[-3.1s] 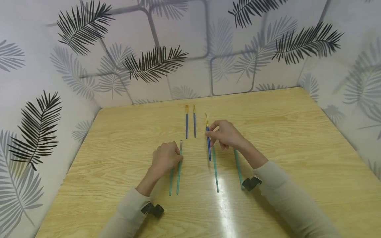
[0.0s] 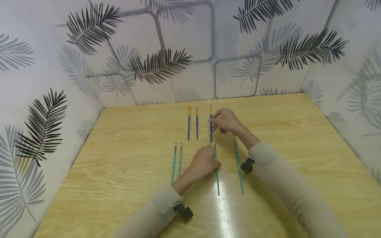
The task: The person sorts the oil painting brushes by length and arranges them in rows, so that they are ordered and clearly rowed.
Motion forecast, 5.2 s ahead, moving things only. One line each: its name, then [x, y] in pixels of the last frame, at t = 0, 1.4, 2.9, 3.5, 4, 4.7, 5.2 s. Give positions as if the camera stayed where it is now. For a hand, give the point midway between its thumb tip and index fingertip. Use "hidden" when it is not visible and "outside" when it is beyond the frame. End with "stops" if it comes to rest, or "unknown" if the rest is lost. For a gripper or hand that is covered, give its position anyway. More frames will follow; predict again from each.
thin teal paintbrush: [217, 169] [217, 169] [210, 167] [205, 165] [202, 162] [197, 161] [193, 160]
left hand: [215, 160] [213, 161] [209, 155] [204, 152] [201, 150] [197, 149] [194, 150]
right hand: [210, 120] [206, 120] [215, 118] [217, 121] [221, 125] [229, 129] [233, 132]

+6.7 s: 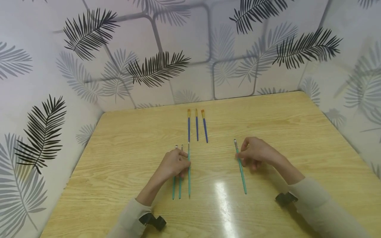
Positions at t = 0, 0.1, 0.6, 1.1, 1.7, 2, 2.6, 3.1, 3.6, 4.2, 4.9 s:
teal paintbrush: [240, 166] [240, 166] [241, 166] [240, 167] [242, 163] [241, 160] [236, 155] [228, 157] [216, 162] [204, 167] [199, 169]
right hand: [237, 152] [237, 153] [236, 157] [237, 160] [237, 153] [237, 151] [233, 147] [225, 148] [214, 152] [203, 158] [199, 162]

